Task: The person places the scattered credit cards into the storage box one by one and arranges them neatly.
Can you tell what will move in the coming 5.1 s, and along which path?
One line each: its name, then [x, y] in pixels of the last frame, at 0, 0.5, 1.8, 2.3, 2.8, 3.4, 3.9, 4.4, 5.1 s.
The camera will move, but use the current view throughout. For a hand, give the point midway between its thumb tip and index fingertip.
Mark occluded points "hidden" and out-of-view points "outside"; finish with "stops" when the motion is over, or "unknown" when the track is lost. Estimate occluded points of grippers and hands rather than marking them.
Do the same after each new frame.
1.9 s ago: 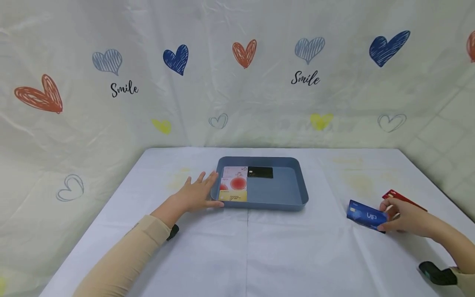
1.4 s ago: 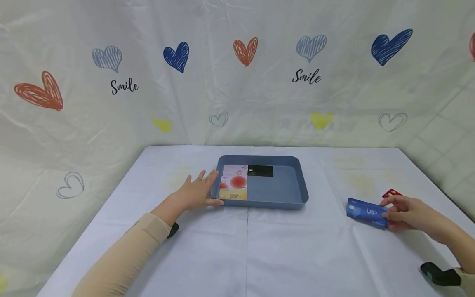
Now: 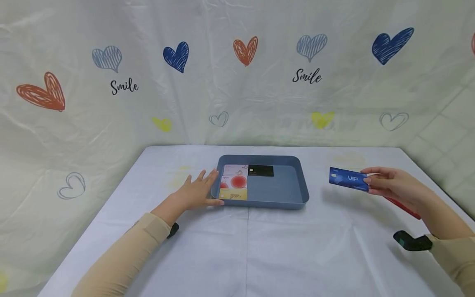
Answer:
blue VIP card: [349, 179] [335, 173] [285, 173] [271, 178] [262, 181] stops
right hand: [371, 177] [355, 171] [305, 170] [290, 174] [280, 175] [278, 174] [279, 175] [276, 178] [276, 182]

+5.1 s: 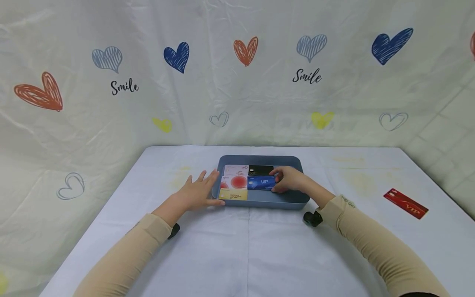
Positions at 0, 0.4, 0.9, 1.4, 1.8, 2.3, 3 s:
right hand: [277, 183] [277, 183] [278, 183] [278, 183] [285, 175] [299, 170] [342, 171]

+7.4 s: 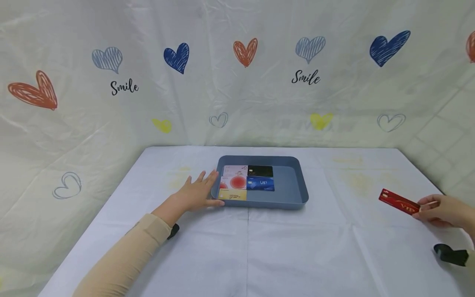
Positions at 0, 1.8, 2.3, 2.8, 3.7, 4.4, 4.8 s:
red VIP card: hidden hidden [379, 174] [360, 166] [315, 166] [289, 172] [274, 179]

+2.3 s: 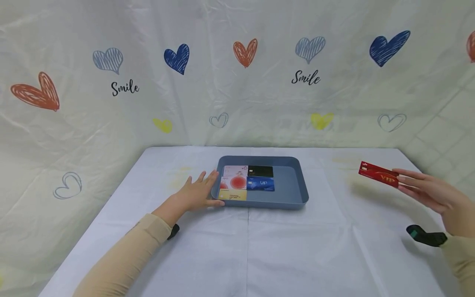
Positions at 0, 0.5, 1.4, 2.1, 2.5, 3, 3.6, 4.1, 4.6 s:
red VIP card: [379, 174] [360, 166] [315, 166] [289, 172] [274, 179] [262, 186] [262, 193] stops
right hand: [406, 174] [387, 165] [336, 162] [307, 167] [292, 174] [279, 181] [278, 187] [276, 194] [277, 197]

